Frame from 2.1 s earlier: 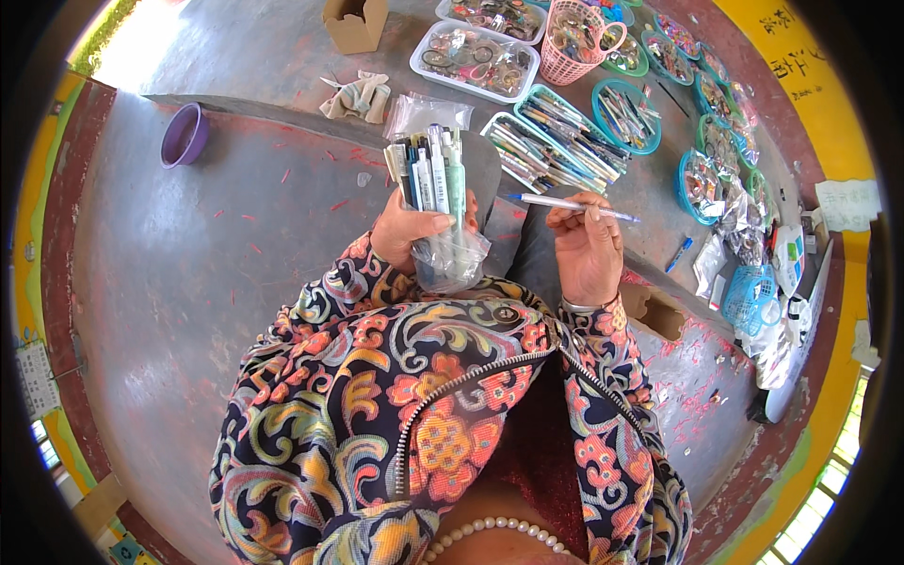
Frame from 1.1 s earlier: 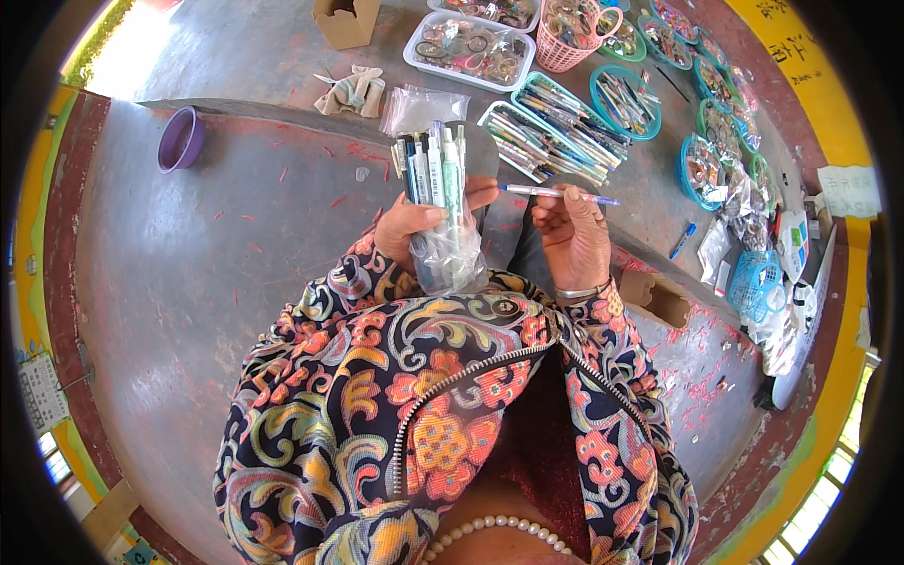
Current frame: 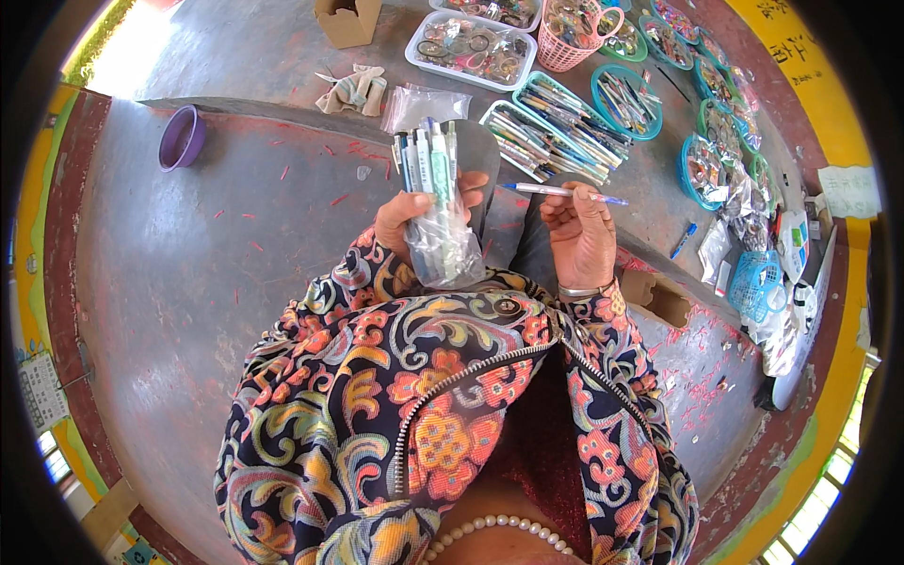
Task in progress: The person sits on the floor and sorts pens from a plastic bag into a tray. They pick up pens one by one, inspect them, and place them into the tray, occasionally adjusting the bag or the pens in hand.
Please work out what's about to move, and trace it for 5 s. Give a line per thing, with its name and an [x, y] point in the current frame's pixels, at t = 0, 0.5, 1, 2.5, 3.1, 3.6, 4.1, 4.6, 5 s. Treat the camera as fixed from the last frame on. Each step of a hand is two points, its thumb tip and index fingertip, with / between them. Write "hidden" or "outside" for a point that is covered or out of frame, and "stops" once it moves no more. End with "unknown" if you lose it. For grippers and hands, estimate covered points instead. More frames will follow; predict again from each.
clear plastic bag of pens: [436, 203] [418, 196] [416, 200] [427, 198] [425, 201] stops
white pen with blue ends: [562, 192] [551, 226] [543, 223] [636, 185] [633, 234] [624, 226] [627, 224] [620, 165] [601, 138]
mint green pen: [441, 172] [405, 159] [401, 164] [426, 170] hidden hidden hidden hidden hidden
left hand: [423, 196]/[460, 168] [392, 178]/[436, 157] [384, 186]/[437, 159] [419, 189]/[447, 169] [411, 193]/[440, 171] [415, 197]/[444, 173] [418, 199]/[445, 173] [415, 209]/[440, 181] [419, 212]/[444, 185]
right hand: [586, 191]/[570, 187] [549, 233]/[546, 214] [544, 229]/[540, 214] [641, 189]/[632, 178] [633, 230]/[629, 228] [616, 222]/[619, 222] [627, 217]/[619, 223] [627, 161]/[620, 161] [608, 141]/[595, 142]

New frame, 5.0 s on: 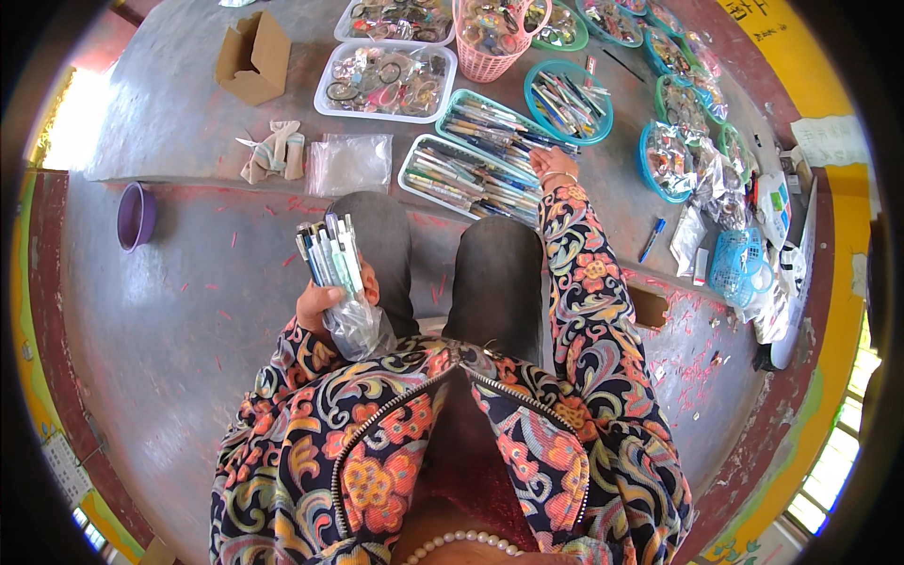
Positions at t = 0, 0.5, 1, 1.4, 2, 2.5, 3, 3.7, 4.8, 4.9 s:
clear plastic bag of pens: [343, 284] [350, 277] [388, 266] [388, 267] [370, 271] [366, 274] [358, 276] [380, 267] [366, 275] [366, 275]
mint green pen: hidden hidden hidden [406, 259] [482, 211] [581, 180] [510, 201] hidden hidden hidden
left hand: [333, 294]/[359, 254] [351, 282]/[373, 254] [397, 275]/[397, 241] [394, 276]/[403, 245] [376, 277]/[393, 251] [370, 279]/[389, 255] [363, 287]/[379, 262] [390, 276]/[397, 253] [368, 284]/[388, 256] [368, 285]/[388, 257]
right hand: [551, 146]/[538, 150] [512, 155]/[502, 160] [397, 248]/[414, 247] [409, 240]/[417, 244] [540, 188]/[518, 184] [619, 193]/[613, 193] [540, 198]/[537, 196] [424, 229]/[429, 228] [513, 197]/[493, 195] [514, 197]/[494, 193]

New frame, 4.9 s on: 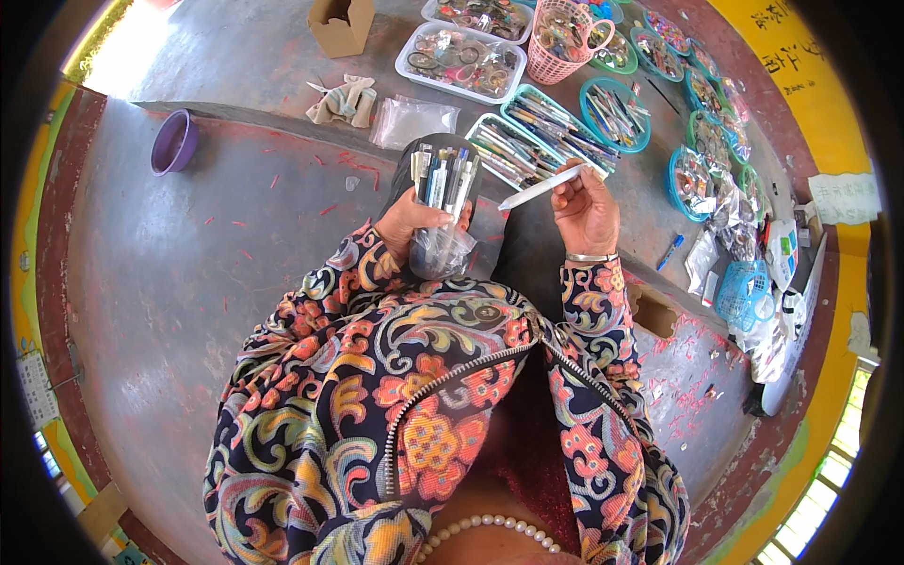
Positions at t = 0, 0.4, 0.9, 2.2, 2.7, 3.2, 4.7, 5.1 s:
white pen: [541, 188] [573, 178] [599, 178] hidden hidden hidden hidden hidden
white pen: hidden [461, 187] [458, 193] [480, 200] [519, 190] [558, 174] [572, 181] hidden
left hand: [446, 218]/[465, 201] [444, 221]/[463, 204] [445, 228]/[458, 210] [467, 221]/[473, 202] [455, 222]/[469, 200] [452, 221]/[467, 199] [454, 227]/[469, 212] [466, 223]/[472, 201]
right hand: [591, 169]/[573, 163] [618, 176]/[612, 171] [621, 175]/[617, 174] [488, 189]/[486, 198] [570, 162]/[564, 173] [605, 170]/[598, 178] [595, 166]/[595, 163] [480, 191]/[486, 197]

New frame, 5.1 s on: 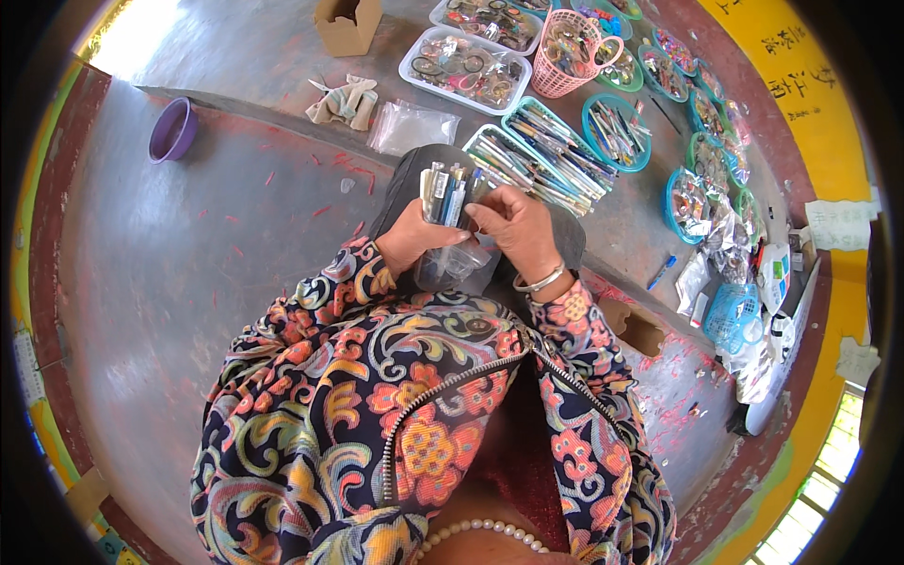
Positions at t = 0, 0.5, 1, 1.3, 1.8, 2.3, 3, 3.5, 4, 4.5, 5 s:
gray pen with white label: [477, 205] [512, 209] [540, 203] [545, 202] [545, 195] [563, 207] [570, 201] [603, 214] [613, 202] [629, 221] [567, 205]
left hand: [463, 237]/[470, 215] [458, 233]/[469, 209] [450, 230]/[467, 210] [452, 230]/[467, 212] [448, 228]/[463, 209] [448, 226]/[464, 212] [448, 227]/[463, 208] [447, 227]/[462, 213] [447, 228]/[463, 213] [446, 229]/[463, 216] [445, 236]/[459, 220]
right hand: [479, 205]/[484, 211] [565, 182]/[553, 184] [586, 190]/[572, 187] [591, 191]/[577, 185] [604, 192]/[596, 186] [606, 195]/[596, 178] [637, 202]/[602, 191] [678, 223]/[659, 217] [678, 220]/[657, 203] [673, 219]/[663, 206] [600, 202]/[590, 201]

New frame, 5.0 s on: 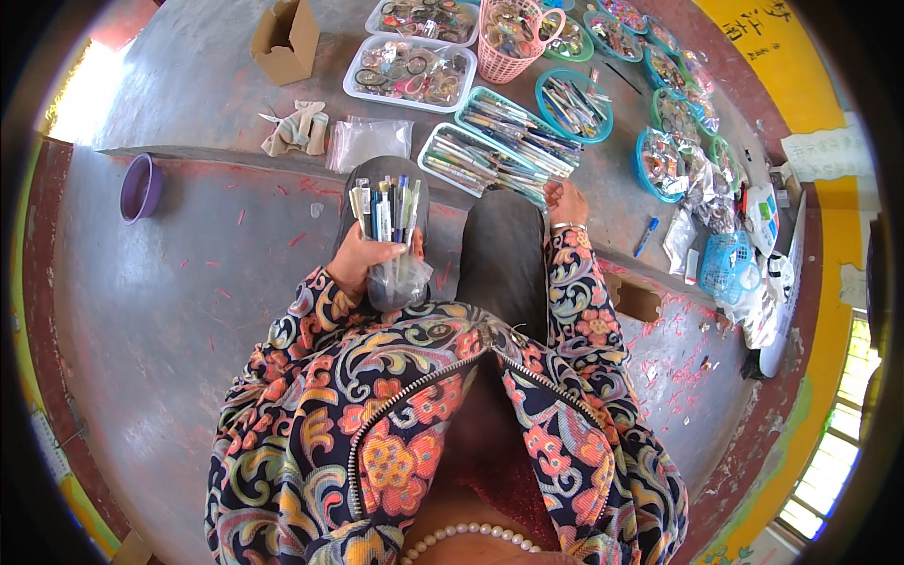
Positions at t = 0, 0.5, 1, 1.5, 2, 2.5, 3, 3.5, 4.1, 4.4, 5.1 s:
clear plastic bag of pens: [391, 242] [392, 243] [400, 237] [399, 237] [397, 239] [384, 242] [348, 240] [364, 238] [458, 192] [474, 177] [454, 154]
gray pen with white label: [534, 188] [517, 182] hidden hidden hidden hidden hidden hidden hidden hidden hidden
pale yellow-green pen: hidden hidden [421, 210] [468, 196] [514, 176] [550, 192] [519, 208] hidden hidden hidden hidden
clear pen with blue cap: hidden hidden hidden [422, 206] [418, 206] [401, 209] [356, 207] [378, 203] [502, 168] [573, 155] [563, 178]
left hand: [400, 249]/[414, 229] [401, 247]/[418, 230] [409, 246]/[422, 221] [408, 246]/[421, 223] [407, 246]/[420, 225] [393, 249]/[407, 221] [356, 242]/[361, 214] [377, 242]/[383, 219] [472, 204]/[477, 184] [488, 171]/[495, 161] [472, 150]/[474, 141]
right hand: [566, 178]/[557, 179] [550, 169]/[547, 171] [439, 196]/[437, 198] [508, 161]/[502, 170] [562, 162]/[554, 164] [576, 201]/[572, 199] [534, 196]/[529, 203] [545, 175]/[542, 176] [512, 149]/[512, 164] [616, 142]/[603, 144] [589, 176]/[580, 176]

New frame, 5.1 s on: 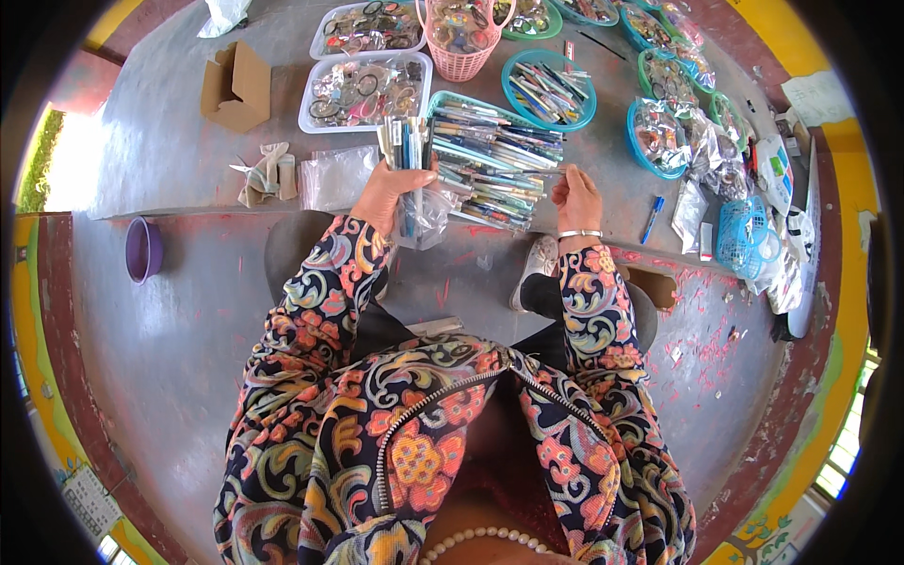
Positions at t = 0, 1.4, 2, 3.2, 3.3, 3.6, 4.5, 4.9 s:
clear plastic bag of pens: [412, 181] [428, 193] [424, 193] [415, 185] [422, 188] [423, 191] [429, 198] [430, 197]
slim black pen: hidden [457, 168] [513, 149] [499, 208] [503, 205] [502, 203] [494, 193] [494, 193]
dark barrel pen: hidden hidden hidden hidden hidden [445, 162] [529, 144] [528, 146]
left hand: [428, 174]/[431, 161] [448, 199]/[456, 177] [437, 191]/[445, 169] [426, 179]/[434, 164] [431, 186]/[440, 167] [435, 191]/[444, 171] [443, 199]/[453, 180] [444, 197]/[452, 180]
right hand: [571, 167]/[562, 169] [454, 179]/[456, 182] [560, 131]/[547, 129] [520, 199]/[513, 197] [526, 199]/[521, 194] [500, 175]/[504, 168] [578, 130]/[560, 133] [574, 133]/[557, 134]

